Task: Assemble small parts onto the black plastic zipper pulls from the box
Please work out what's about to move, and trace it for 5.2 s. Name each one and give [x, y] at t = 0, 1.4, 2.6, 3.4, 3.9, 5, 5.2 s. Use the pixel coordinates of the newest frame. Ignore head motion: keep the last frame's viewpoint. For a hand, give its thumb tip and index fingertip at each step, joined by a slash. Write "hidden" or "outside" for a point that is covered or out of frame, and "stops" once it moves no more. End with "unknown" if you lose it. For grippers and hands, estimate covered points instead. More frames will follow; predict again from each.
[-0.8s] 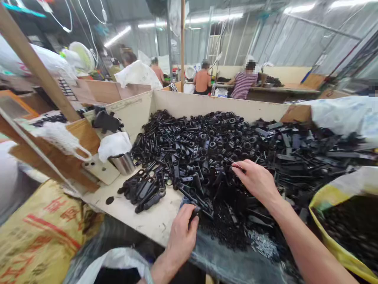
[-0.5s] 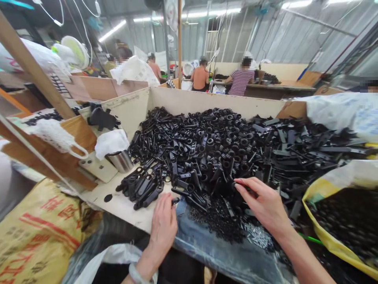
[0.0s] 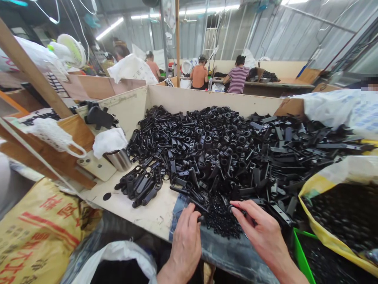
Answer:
black plastic zipper pull with ring end: [200, 218] [199, 249] [202, 255] [206, 262] [199, 247] [179, 238] [194, 225]
left hand: [194, 224]/[201, 217] [208, 258]/[205, 240] [210, 256]/[213, 260] [210, 265]/[212, 254] [195, 257]/[198, 232] [187, 240]/[187, 237] [194, 225]/[196, 229]
right hand: [233, 209]/[229, 205] [209, 239]/[204, 240] [213, 253]/[208, 251] [216, 264]/[214, 257] [204, 244]/[198, 235] [219, 236]/[216, 240] [212, 224]/[209, 230]

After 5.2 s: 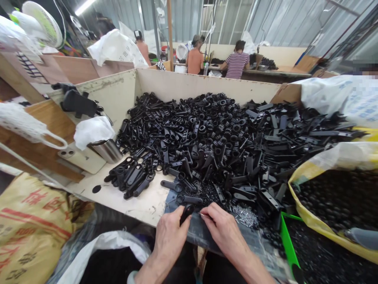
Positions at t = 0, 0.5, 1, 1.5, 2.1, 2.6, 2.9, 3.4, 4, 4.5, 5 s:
black plastic zipper pull with ring end: [186, 214] [185, 209] [185, 207] [185, 208] [178, 220] [185, 226] [185, 227] [186, 233] [190, 232] [189, 234] [186, 231]
left hand: [186, 214]/[188, 217] [183, 210]/[183, 209] [183, 209]/[185, 208] [185, 209]/[185, 216] [192, 219]/[189, 229] [193, 222]/[189, 235] [193, 225]/[188, 236] [195, 231]/[195, 234] [198, 240]/[198, 235] [195, 234]/[195, 238] [192, 229]/[194, 233]
right hand: [203, 212]/[200, 217] [200, 210]/[196, 216] [201, 219]/[197, 226] [199, 220]/[197, 227] [194, 222]/[194, 224] [199, 229]/[196, 228] [199, 229]/[195, 228] [202, 231]/[199, 229] [198, 233]/[195, 235] [198, 239]/[191, 238] [212, 242]/[196, 228]

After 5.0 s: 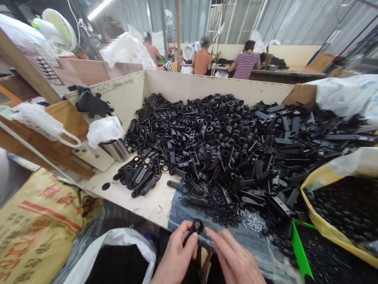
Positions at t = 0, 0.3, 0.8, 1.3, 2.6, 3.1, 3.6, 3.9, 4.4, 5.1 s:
black plastic zipper pull with ring end: [193, 232] [194, 232] [194, 231] [193, 231] [191, 232] [186, 226] [188, 214] [195, 218] [199, 224] [197, 224]
small silver metal pin: hidden hidden hidden hidden [197, 234] [201, 245] [249, 157] hidden hidden hidden
left hand: [199, 230]/[201, 235] [199, 230]/[200, 235] [201, 231]/[199, 233] [200, 230]/[199, 235] [197, 228]/[197, 231] [192, 227]/[187, 222] [194, 212]/[189, 206] [194, 213]/[196, 203] [199, 214]/[198, 205] [193, 213]/[199, 207]
right hand: [220, 245]/[204, 230] [213, 245]/[199, 234] [215, 245]/[201, 234] [217, 245]/[202, 232] [209, 242]/[199, 239] [210, 252]/[207, 255] [253, 161]/[248, 158] [250, 160]/[250, 158] [206, 222]/[200, 206] [207, 241]/[199, 226]

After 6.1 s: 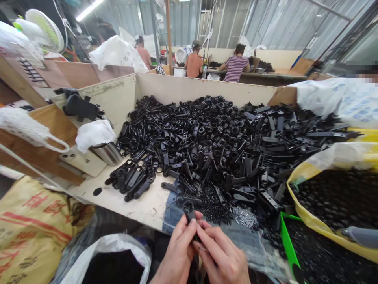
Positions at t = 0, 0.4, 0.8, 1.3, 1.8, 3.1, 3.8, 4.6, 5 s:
black plastic zipper pull with ring end: [190, 216] [198, 230] [199, 239] [202, 234] [200, 232] [199, 242] [196, 250] [188, 242] [186, 245]
left hand: [197, 218]/[200, 215] [200, 238]/[192, 212] [198, 247]/[189, 215] [196, 249]/[193, 244] [194, 247]/[191, 230] [187, 257]/[194, 258] [193, 247]/[194, 262] [187, 242]/[195, 254] [188, 245]/[193, 252]
right hand: [203, 242]/[193, 227] [199, 235]/[200, 232] [199, 234]/[203, 242] [199, 229]/[204, 241] [196, 234]/[191, 236] [195, 246]/[193, 249] [202, 235]/[199, 230] [184, 209]/[186, 222] [174, 215]/[182, 227]

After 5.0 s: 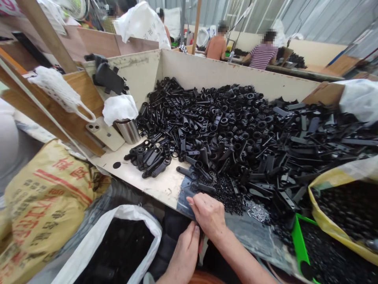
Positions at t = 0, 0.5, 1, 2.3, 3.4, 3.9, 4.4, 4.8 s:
black plastic zipper pull with ring end: [198, 225] hidden hidden [179, 170] [191, 181] [194, 197] [196, 199] [197, 202]
left hand: [201, 225]/[203, 232] [203, 227]/[205, 234] [201, 225]/[206, 231] [162, 147]/[161, 146] [159, 173]/[165, 167] [160, 167]/[162, 164] [172, 154]/[170, 153] [189, 132]/[186, 130]
right hand: [191, 197]/[195, 209] [190, 194]/[193, 205] [191, 193]/[193, 207] [179, 169]/[180, 167] [197, 192]/[195, 185] [199, 208]/[196, 198] [201, 209]/[197, 200] [204, 214]/[200, 205]

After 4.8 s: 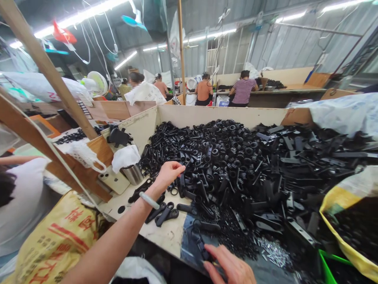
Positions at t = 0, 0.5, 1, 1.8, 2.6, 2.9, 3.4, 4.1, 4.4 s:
black plastic zipper pull with ring end: [201, 245] [212, 248] [204, 252] [212, 264] [220, 279] [221, 282] outside [219, 280] [208, 282]
left hand: [186, 168]/[184, 165] [200, 233]/[205, 233] [201, 227]/[215, 237] [218, 244]/[222, 245] outside/[233, 283] outside outside outside/[224, 268] outside/[221, 282]
right hand: [210, 261]/[206, 249] [218, 269]/[215, 251] [248, 209]/[244, 211] [225, 256]/[223, 261] [235, 271]/[221, 261] [235, 278]/[223, 272] outside [223, 269]/[221, 261] [214, 265]/[208, 261]

